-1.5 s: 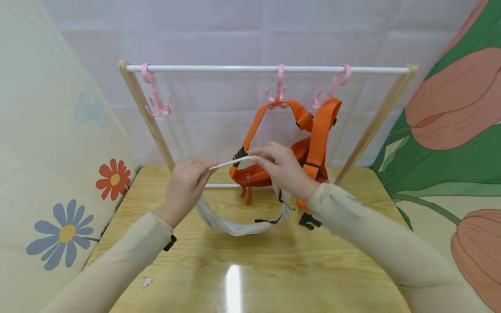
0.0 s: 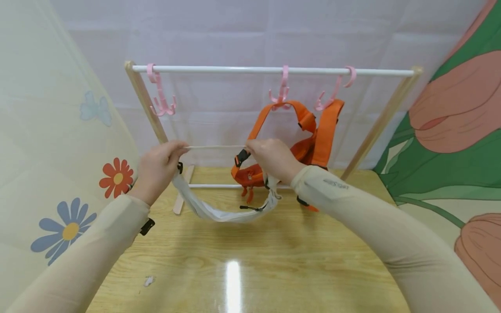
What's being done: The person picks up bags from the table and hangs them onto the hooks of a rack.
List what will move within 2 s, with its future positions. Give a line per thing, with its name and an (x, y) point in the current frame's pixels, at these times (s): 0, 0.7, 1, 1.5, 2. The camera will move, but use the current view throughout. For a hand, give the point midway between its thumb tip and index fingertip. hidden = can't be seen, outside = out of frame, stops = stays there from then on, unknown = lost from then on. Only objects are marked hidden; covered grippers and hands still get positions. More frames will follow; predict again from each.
white waist bag: (226, 216) (215, 213) (214, 207) (207, 206) (200, 198)
left hand: (188, 149) (173, 141) (171, 140) (160, 134) (150, 128)
right hand: (250, 151) (241, 145) (243, 143) (235, 134) (225, 130)

